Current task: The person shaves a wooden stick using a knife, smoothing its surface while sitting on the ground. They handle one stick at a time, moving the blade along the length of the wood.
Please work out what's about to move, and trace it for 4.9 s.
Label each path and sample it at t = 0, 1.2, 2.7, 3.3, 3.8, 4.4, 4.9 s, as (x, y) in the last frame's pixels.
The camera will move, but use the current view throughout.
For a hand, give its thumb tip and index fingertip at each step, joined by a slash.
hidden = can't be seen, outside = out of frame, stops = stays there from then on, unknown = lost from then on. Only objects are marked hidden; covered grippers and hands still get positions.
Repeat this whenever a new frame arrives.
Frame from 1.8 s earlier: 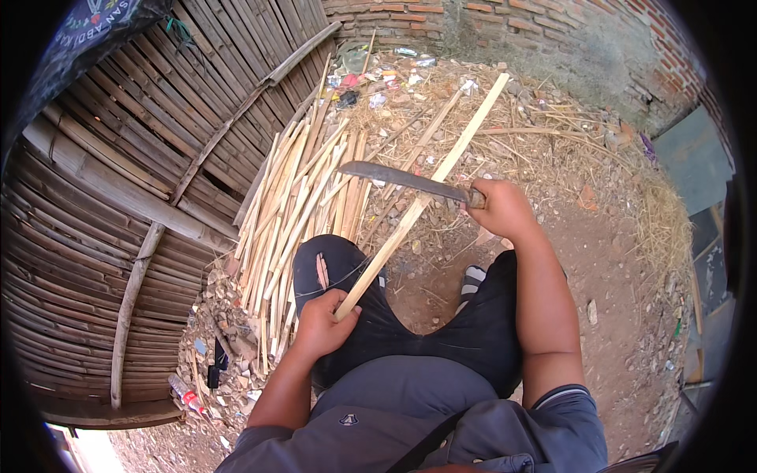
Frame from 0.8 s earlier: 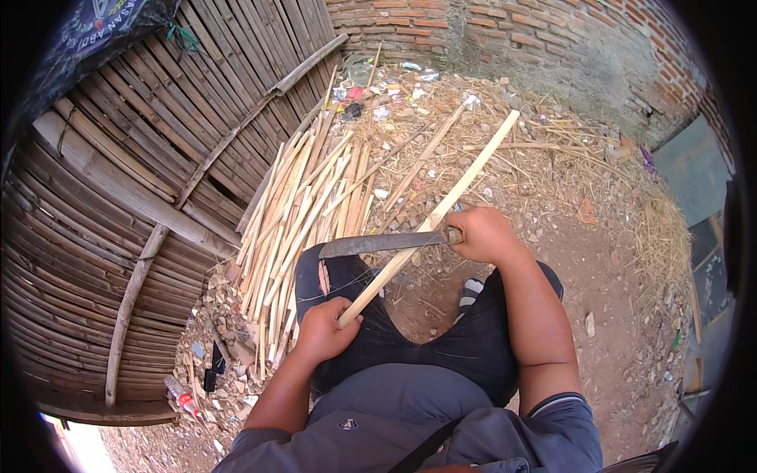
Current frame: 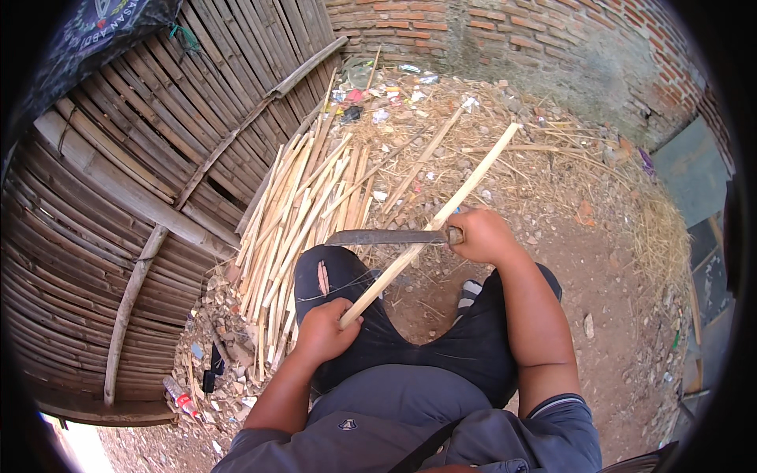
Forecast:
long pale wooden stick: (433, 227) (432, 238) hidden (433, 242) stops
right hand: (457, 245)/(453, 233) (447, 258)/(448, 239) (445, 264)/(444, 242) (444, 265)/(443, 242) stops

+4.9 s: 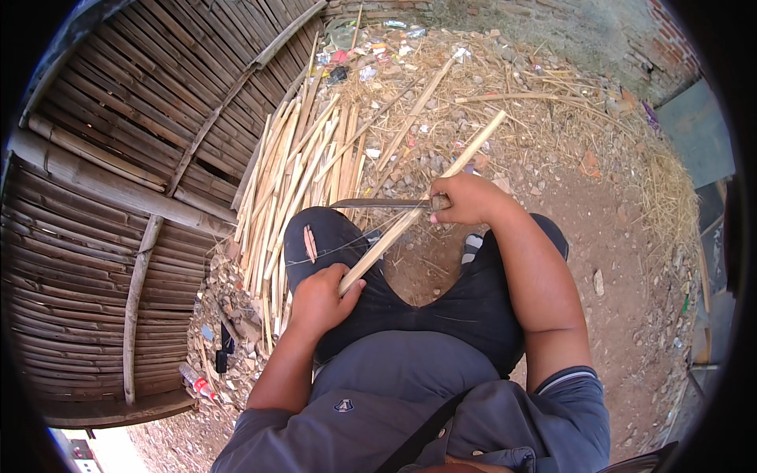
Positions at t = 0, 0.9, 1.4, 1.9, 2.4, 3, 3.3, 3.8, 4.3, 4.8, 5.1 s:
long pale wooden stick: (426, 202) (433, 198) (434, 198) (434, 195) (432, 198) (427, 180) (416, 166) (417, 165) (420, 167) (420, 171) (420, 174)
long knife with wooden handle: (392, 203) (401, 194) (401, 193) (401, 190) (401, 194) (385, 187) (401, 147) (398, 154) (384, 177) stops
right hand: (435, 222)/(436, 197) (450, 214)/(451, 187) (451, 213)/(453, 186) (452, 210)/(453, 184) (450, 213)/(451, 186) (448, 199)/(448, 171) (459, 183)/(462, 163) (454, 185)/(460, 168) (449, 192)/(451, 175) stops

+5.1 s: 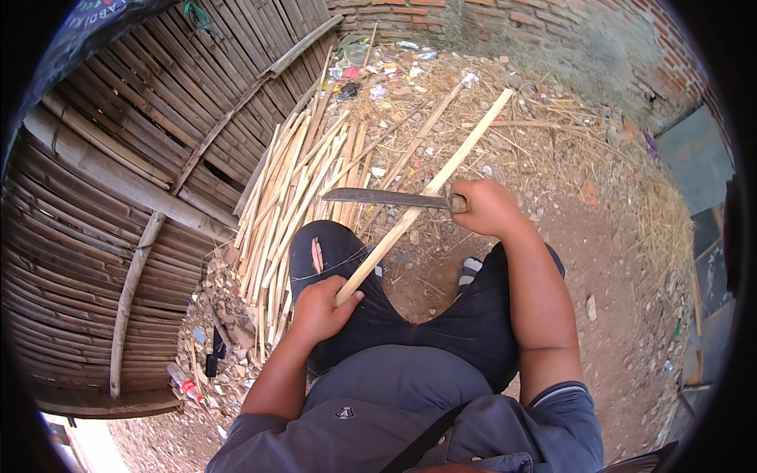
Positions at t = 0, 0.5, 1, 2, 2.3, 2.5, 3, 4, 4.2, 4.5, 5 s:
long pale wooden stick: (427, 195) (432, 206) (434, 215) (428, 192) (422, 182) (421, 184) (422, 183) (423, 191) (422, 192) (422, 195) (427, 208)
long knife with wooden handle: (394, 197) (389, 212) (390, 219) (388, 213) (404, 177) (384, 211) (394, 191) (389, 213) (388, 214) (388, 216) (385, 227)
right hand: (454, 217)/(455, 199) (448, 227)/(447, 209) (445, 233)/(446, 214) (451, 217)/(455, 200) (461, 205)/(468, 192) (454, 217)/(454, 202) (456, 212)/(461, 198) (452, 222)/(451, 206) (452, 222)/(450, 207) (450, 225)/(448, 209) (446, 237)/(442, 216)

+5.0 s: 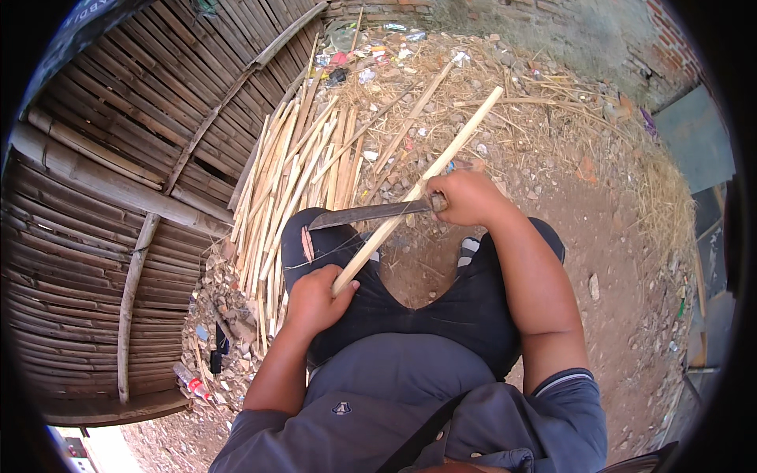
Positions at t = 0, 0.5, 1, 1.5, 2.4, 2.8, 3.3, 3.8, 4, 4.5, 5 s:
long pale wooden stick: (419, 189) (419, 189) (421, 194) (420, 196) (413, 166) (413, 164) (411, 160) (411, 163) (412, 166) (415, 172) (415, 178)
long knife with wooden handle: (377, 212) (377, 211) (379, 212) (379, 213) (381, 175) (400, 151) (407, 143) (397, 160) (393, 161) (384, 181) (386, 185)
right hand: (440, 218)/(435, 197) (438, 219)/(434, 197) (439, 227)/(432, 201) (438, 227)/(432, 201) (445, 193)/(453, 177) (459, 183)/(465, 170) (466, 179)/(468, 163) (461, 186)/(459, 169) (459, 187)/(458, 171) (453, 194)/(452, 182) (449, 200)/(447, 184)

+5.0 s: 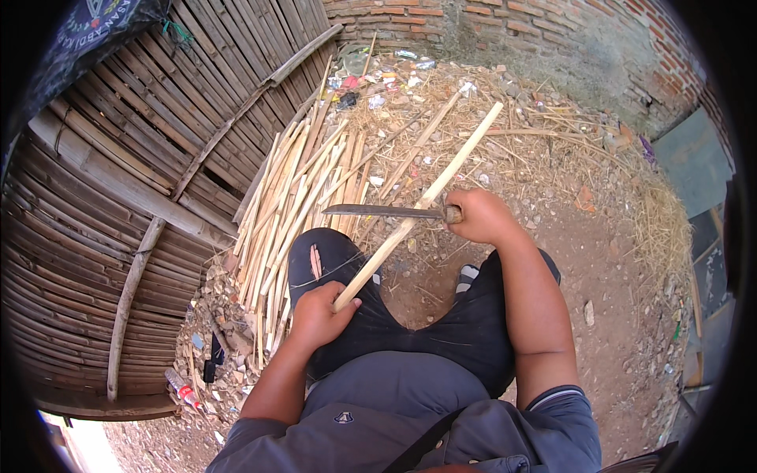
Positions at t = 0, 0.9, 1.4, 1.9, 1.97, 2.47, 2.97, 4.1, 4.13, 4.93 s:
long pale wooden stick: (421, 205) (428, 221) stops
long knife with wooden handle: (393, 210) (389, 225) stops
right hand: (452, 227)/(451, 212) (441, 240)/(440, 219) (441, 242)/(441, 220) stops

